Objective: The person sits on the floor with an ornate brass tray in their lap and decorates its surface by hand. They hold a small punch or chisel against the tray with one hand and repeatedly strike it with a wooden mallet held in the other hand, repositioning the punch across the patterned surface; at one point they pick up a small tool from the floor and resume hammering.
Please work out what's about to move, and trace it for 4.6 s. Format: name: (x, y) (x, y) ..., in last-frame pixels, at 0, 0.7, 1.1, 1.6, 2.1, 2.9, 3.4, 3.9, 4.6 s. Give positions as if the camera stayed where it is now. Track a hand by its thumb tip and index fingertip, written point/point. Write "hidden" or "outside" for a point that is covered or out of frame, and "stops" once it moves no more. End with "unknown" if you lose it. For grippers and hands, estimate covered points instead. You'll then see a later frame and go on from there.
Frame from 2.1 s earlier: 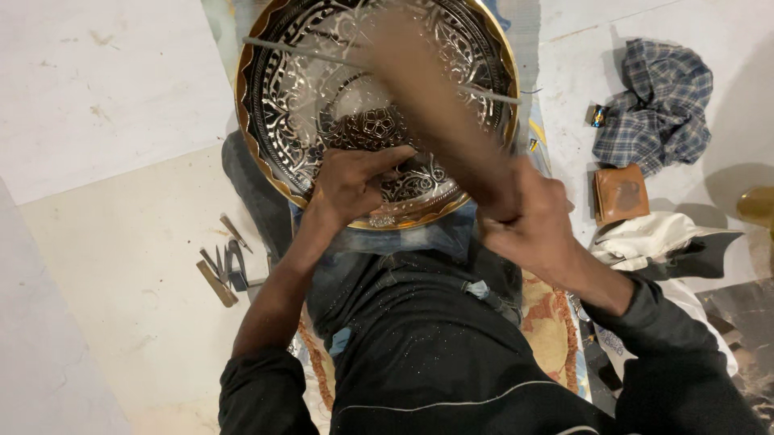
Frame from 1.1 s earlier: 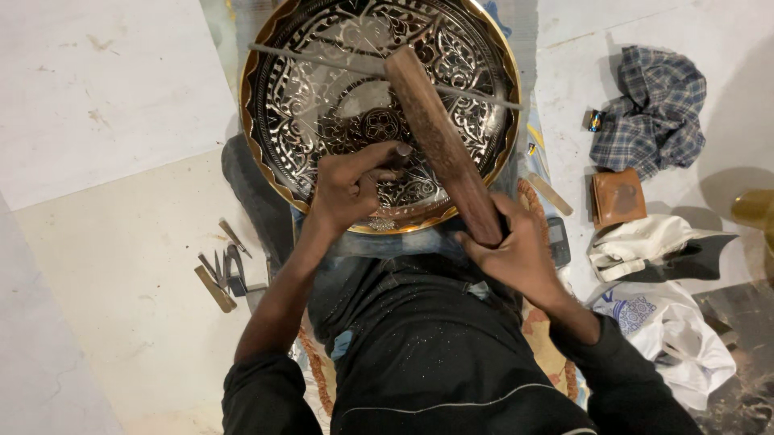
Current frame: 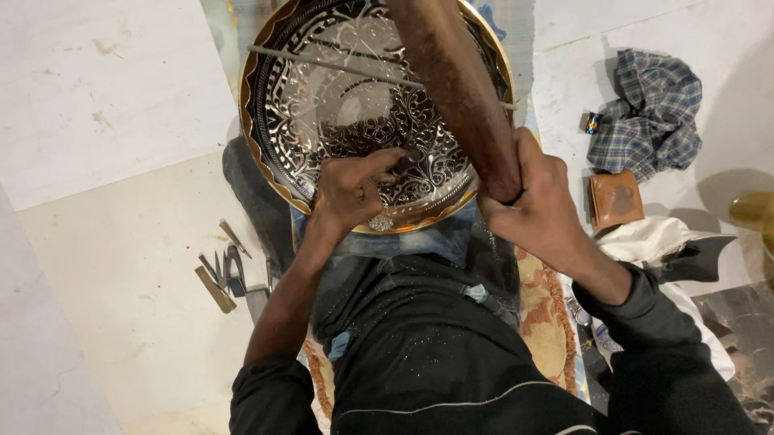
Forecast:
wooden stick mallet: (462, 91) (448, 130) (410, 119) (374, 82) (367, 80) (376, 83) (377, 96) (375, 97) (376, 107)
small metal chisel: (408, 161) (383, 140) (394, 159) (390, 156) (391, 156) (394, 155) (393, 158) (396, 157) (402, 158)
left hand: (366, 175)/(397, 153) (366, 162)/(389, 136) (368, 161)/(393, 145) (363, 166)/(385, 150) (358, 169)/(384, 144) (360, 173)/(387, 145) (363, 174)/(390, 146) stops
right hand: (488, 191)/(505, 162) (452, 228)/(467, 195) (477, 203)/(476, 149) (478, 181)/(491, 135) (474, 182)/(485, 134) (470, 184)/(485, 140) (471, 193)/(482, 151) (470, 190)/(483, 147) (469, 194)/(469, 159)

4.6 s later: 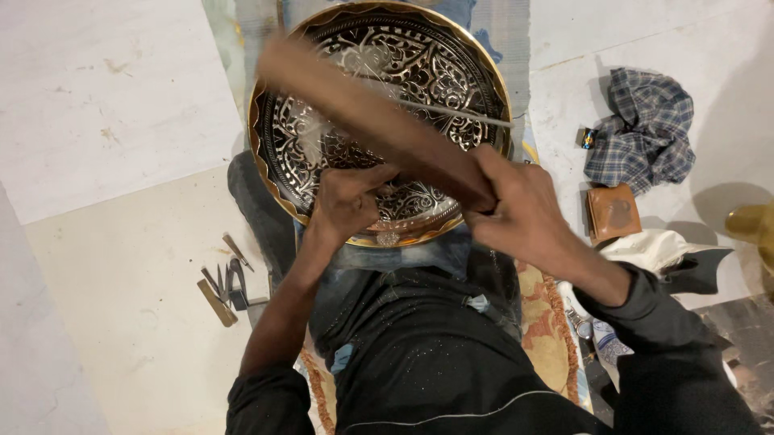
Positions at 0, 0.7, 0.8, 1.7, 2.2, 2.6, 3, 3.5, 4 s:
wooden stick mallet: (380, 126) (391, 144) (438, 116) (416, 145) (492, 123) (412, 117) (390, 125) (431, 116) (429, 155)
right hand: (470, 209)/(470, 175) (477, 225)/(480, 185) (473, 218)/(483, 185) (475, 241)/(479, 210) (459, 213)/(478, 191) (471, 218)/(484, 183) (476, 213)/(479, 184) (471, 216)/(481, 176) (482, 239)/(491, 202)

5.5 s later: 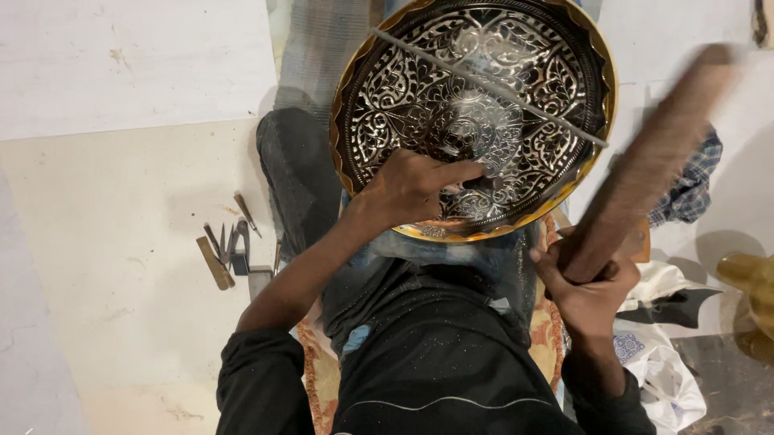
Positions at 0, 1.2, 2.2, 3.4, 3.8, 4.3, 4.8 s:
wooden stick mallet: (647, 163) (486, 145) (432, 169) (441, 93) (441, 163) (427, 135) (442, 160)
small metal chisel: (479, 181) (457, 183) hidden (434, 180) hidden hidden hidden
left hand: (439, 174)/(482, 167) (429, 187)/(458, 165) (412, 197)/(430, 191) (411, 191)/(440, 166) (415, 187)/(440, 174) (412, 191)/(434, 183) (412, 187)/(433, 177)
right hand: (537, 254)/(558, 242) (544, 241)/(557, 191) (544, 239)/(557, 204) (546, 221)/(563, 181) (545, 232)/(558, 193) (546, 234)/(561, 203) (545, 241)/(560, 205)

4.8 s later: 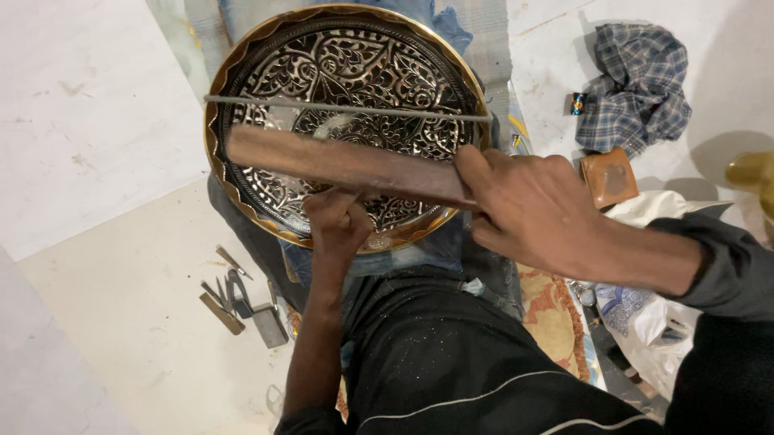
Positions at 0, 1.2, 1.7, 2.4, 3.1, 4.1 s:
wooden stick mallet: (353, 167) (369, 174) (390, 176) (459, 130) (349, 134) (378, 153)
small metal chisel: hidden hidden hidden (349, 175) (401, 179) hidden
left hand: (350, 195)/(365, 180) (354, 200)/(367, 193) (356, 201)/(368, 196) (362, 179)/(369, 175) (391, 186)/(397, 158) (403, 188)/(410, 158)
right hand: (484, 214)/(482, 176) (483, 229)/(482, 185) (498, 238)/(499, 195) (466, 236)/(481, 205) (454, 191)/(430, 143) (498, 183)/(486, 142)

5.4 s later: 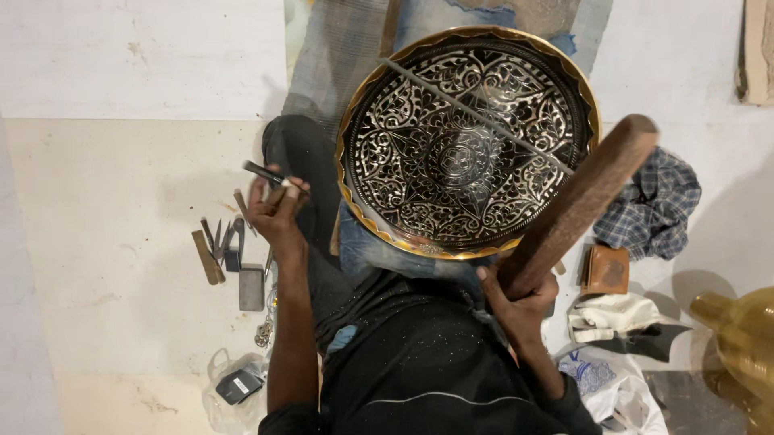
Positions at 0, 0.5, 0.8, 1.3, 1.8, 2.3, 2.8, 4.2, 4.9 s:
wooden stick mallet: (578, 205) (507, 87) (468, 89) (459, 111) (440, 128) (444, 149) (420, 153) (461, 131) (447, 169)
small metal chisel: (270, 175) (263, 210) (419, 155) (458, 167) (457, 182) (451, 187) hidden (463, 185) hidden
left hand: (292, 181)/(272, 163) (293, 213)/(272, 198) (417, 182)/(418, 151) (431, 190)/(459, 155) (432, 200)/(454, 170) (426, 196)/(449, 176) (429, 198)/(452, 173) (432, 204)/(457, 175) (433, 201)/(462, 178)
right hand: (483, 269)/(499, 262) (464, 172)/(482, 148) (444, 147)/(460, 121) (473, 169)/(489, 146) (513, 205)/(513, 163) (541, 219)/(549, 185) (532, 204)/(538, 177) (535, 223)/(549, 186) (541, 233)/(558, 196)

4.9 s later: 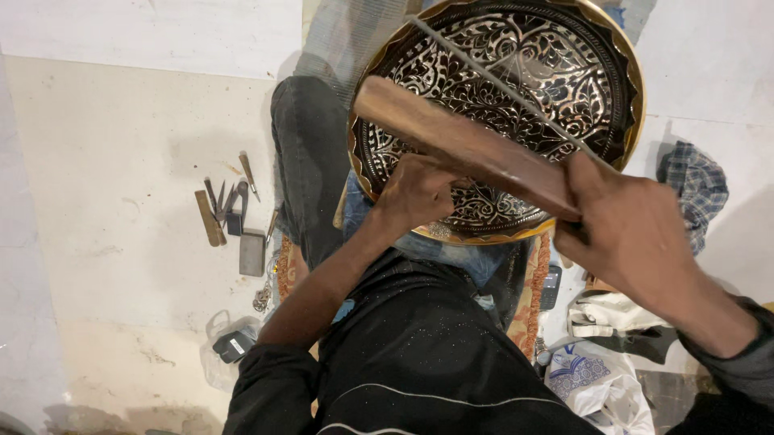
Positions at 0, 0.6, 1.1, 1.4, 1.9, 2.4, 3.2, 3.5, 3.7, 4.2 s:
wooden stick mallet: (467, 147) (496, 126) (489, 144) (546, 125) (586, 117) (500, 155) (543, 138) (506, 154) (538, 142) (512, 161)
left hand: (447, 180)/(481, 158) (453, 177)/(490, 162) (453, 183)/(492, 166) (453, 179)/(495, 162) (452, 179)/(495, 166) (448, 177)/(498, 165) (454, 180)/(498, 163) (453, 172)/(497, 161) (456, 178)/(499, 164) (453, 167)/(485, 163)
right hand: (560, 224)/(583, 186) (558, 222)/(580, 188) (565, 227)/(581, 194) (560, 214)/(581, 183) (566, 208)/(584, 197) (565, 228)/(584, 202) (572, 231)/(593, 198) (566, 234)/(585, 197) (568, 237)/(587, 198) (569, 251)/(583, 215)

